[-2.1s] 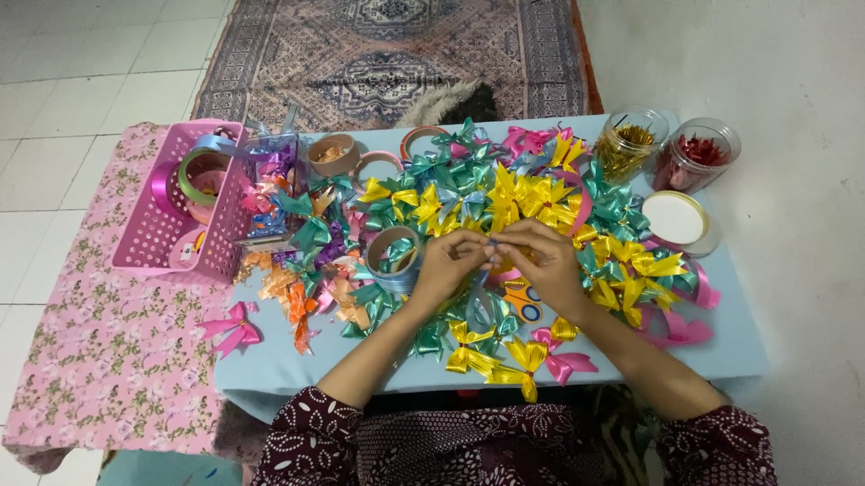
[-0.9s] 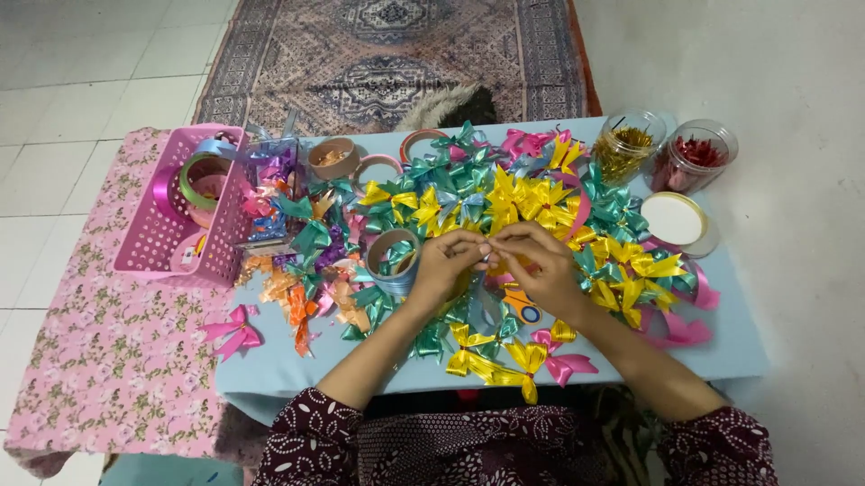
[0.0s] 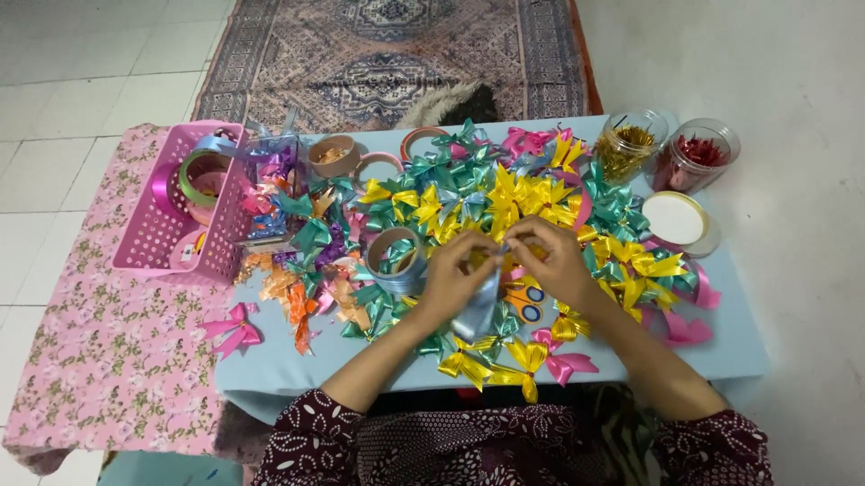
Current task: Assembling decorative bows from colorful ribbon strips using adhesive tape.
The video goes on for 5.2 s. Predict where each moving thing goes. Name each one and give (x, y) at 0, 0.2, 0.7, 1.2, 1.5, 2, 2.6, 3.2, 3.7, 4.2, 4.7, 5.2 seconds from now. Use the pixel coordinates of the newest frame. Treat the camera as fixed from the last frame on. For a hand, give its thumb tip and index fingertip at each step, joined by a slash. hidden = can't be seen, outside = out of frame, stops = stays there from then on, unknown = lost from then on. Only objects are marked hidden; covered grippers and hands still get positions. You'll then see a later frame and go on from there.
light blue ribbon strip: (484, 292) (494, 284) (492, 280) (492, 279) (488, 278) (487, 275) (489, 277) (486, 276) (491, 273) (477, 272) (477, 269) (470, 263)
orange-handled scissors: (522, 298) (522, 298) (522, 298) (522, 298) (522, 298) (522, 298) (522, 298) (522, 298) (522, 298) (516, 298) (515, 300) (532, 285)
left hand: (502, 261)/(498, 249) (497, 257)/(500, 251) (494, 251)/(495, 247) (491, 257)/(495, 249) (494, 258)/(494, 251) (493, 255)/(495, 247) (492, 259)/(497, 249) (491, 255)/(495, 247) (492, 257)/(500, 250) (485, 246)/(483, 237) (481, 241)/(480, 234) (475, 234)/(473, 230)
right hand: (511, 241)/(505, 236) (505, 248)/(502, 243) (504, 246)/(496, 239) (503, 245)/(495, 240) (502, 248)/(495, 243) (517, 230)/(512, 225) (504, 247)/(498, 241) (508, 253)/(500, 233) (537, 230)/(533, 210) (522, 301)/(518, 290) (524, 298)/(510, 285) (545, 302)/(534, 270)

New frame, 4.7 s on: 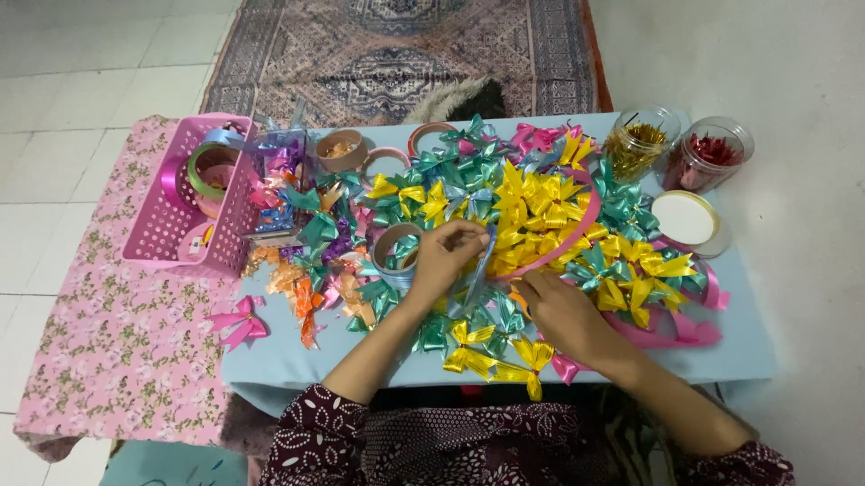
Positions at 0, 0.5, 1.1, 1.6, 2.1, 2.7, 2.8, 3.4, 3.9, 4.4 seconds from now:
light blue ribbon strip: (481, 267) (474, 262) (477, 266) (478, 266) (477, 267) (477, 270) (477, 270) (478, 272) (458, 255) (471, 248)
orange-handled scissors: (519, 298) (536, 283) (511, 278) (513, 277) (513, 275) (515, 274) (515, 274) (518, 272) (515, 287) (508, 304)
left hand: (485, 239)/(484, 232) (479, 232)/(477, 228) (485, 239)/(481, 234) (485, 240)/(483, 236) (484, 239)/(483, 236) (488, 241)/(486, 238) (488, 242)/(486, 238) (489, 245)/(487, 240) (454, 214)/(453, 217) (465, 223)/(470, 227)
right hand: (528, 296)/(514, 283) (549, 301)/(539, 268) (510, 296)/(504, 262) (512, 292)/(506, 260) (515, 291)/(509, 260) (518, 294)/(511, 258) (520, 292)/(511, 257) (524, 289)/(515, 256) (530, 296)/(513, 268) (525, 312)/(507, 296)

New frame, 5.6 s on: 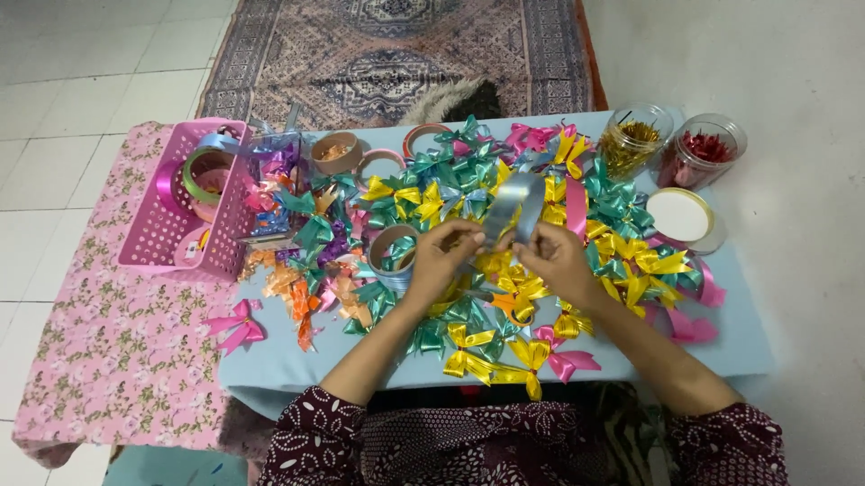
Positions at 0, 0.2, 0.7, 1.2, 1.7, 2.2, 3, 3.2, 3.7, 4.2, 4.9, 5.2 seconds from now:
light blue ribbon strip: (516, 200) (514, 198) (478, 210) (489, 224) (489, 224) (491, 230) stops
left hand: (480, 238)/(481, 229) (486, 243)/(484, 226) (478, 238)/(470, 223) (495, 254)/(494, 233) (496, 254)/(493, 241) (498, 262)/(498, 251) (496, 267)/(497, 247) (497, 257)/(496, 247) (500, 256)/(494, 256) (497, 257)/(495, 252) (502, 261)/(502, 250) (497, 258)/(496, 246)
right hand: (506, 250)/(525, 258) (510, 254)/(524, 244) (514, 242)/(517, 207) (498, 252)/(512, 247) (503, 263)/(513, 242) (512, 259)/(513, 249) (507, 259)/(510, 254) (512, 263)/(513, 257) (516, 259)/(518, 256) (514, 253)/(516, 255) (510, 252)/(514, 249) (510, 250)/(516, 248)

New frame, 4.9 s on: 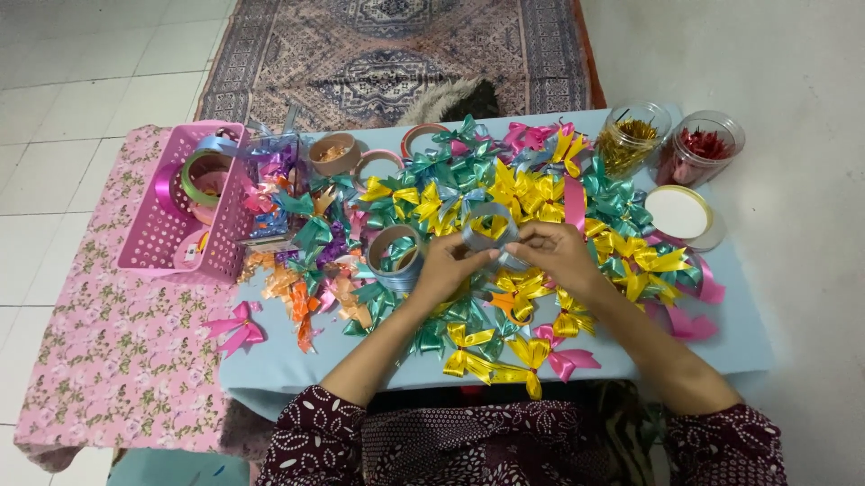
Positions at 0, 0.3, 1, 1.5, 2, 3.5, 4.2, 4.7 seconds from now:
light blue ribbon strip: (489, 234) (490, 234) (490, 234) (488, 235) (493, 253) (502, 251) stops
left hand: (499, 260)/(499, 249) (494, 258)/(493, 245) (494, 257)/(493, 246) (490, 256)/(490, 249) (496, 264)/(493, 255) (493, 270)/(495, 267) stops
right hand: (507, 251)/(511, 248) (507, 249)/(513, 247) (509, 249)/(515, 246) (510, 252)/(515, 250) (521, 236)/(505, 236) (525, 230)/(522, 245) (520, 237)/(519, 246) (518, 238)/(521, 252)

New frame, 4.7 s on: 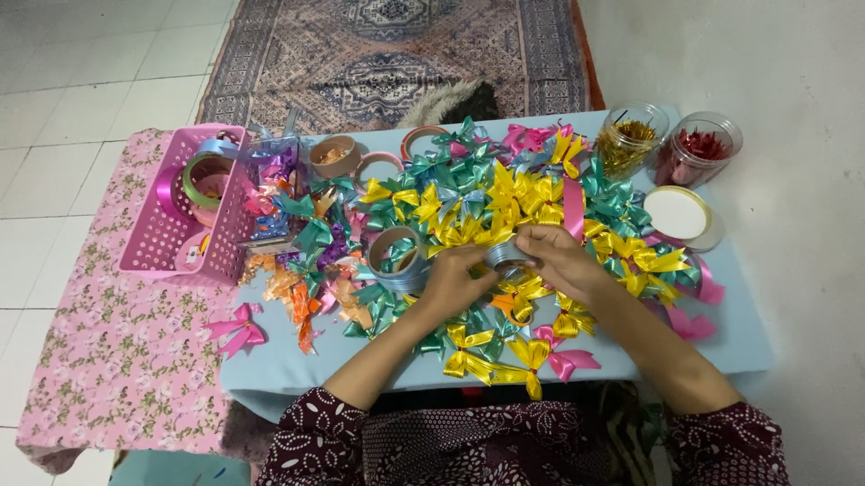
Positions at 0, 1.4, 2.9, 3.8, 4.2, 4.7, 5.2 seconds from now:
light blue ribbon strip: (506, 254) (493, 268) (502, 273) (493, 238) stops
left hand: (494, 270)/(498, 263) (488, 270)/(496, 254) (498, 273)/(503, 268) (482, 241)/(484, 236) stops
right hand: (517, 238)/(521, 252) (503, 263)/(500, 254) (510, 268)/(506, 260) (511, 249)/(509, 229) (517, 244)/(513, 237) (527, 228)/(521, 221) (616, 129)/(615, 129)

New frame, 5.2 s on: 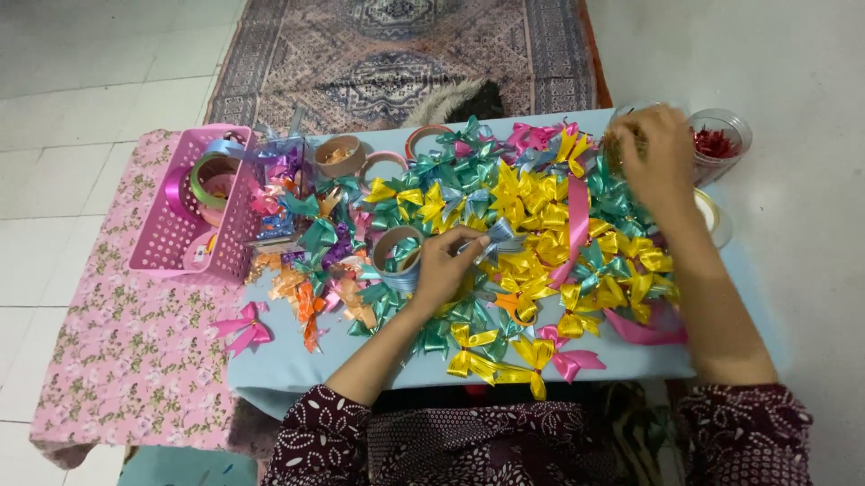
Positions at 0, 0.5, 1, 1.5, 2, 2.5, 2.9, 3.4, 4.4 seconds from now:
light blue ribbon strip: (500, 239) (500, 237) (500, 236) (500, 237) (499, 237) (484, 226) (476, 227) (491, 232) (498, 236)
gold twist tie: hidden hidden hidden (628, 113) (628, 112) (613, 118) (490, 235) (480, 239) (489, 240)
left hand: (485, 243)/(486, 239) (485, 242)/(488, 237) (485, 241)/(487, 238) (485, 242)/(487, 239) (485, 241)/(486, 238) (470, 230)/(473, 225) (465, 223)/(465, 222) (478, 234)/(477, 230) (485, 244)/(485, 236)
right hand: (618, 126)/(617, 126) (617, 116)/(637, 137) (636, 138)/(629, 133) (638, 107)/(636, 105) (639, 113)/(641, 103) (613, 120)/(618, 105) (501, 246)/(497, 227) (486, 248)/(490, 235) (491, 246)/(495, 236)

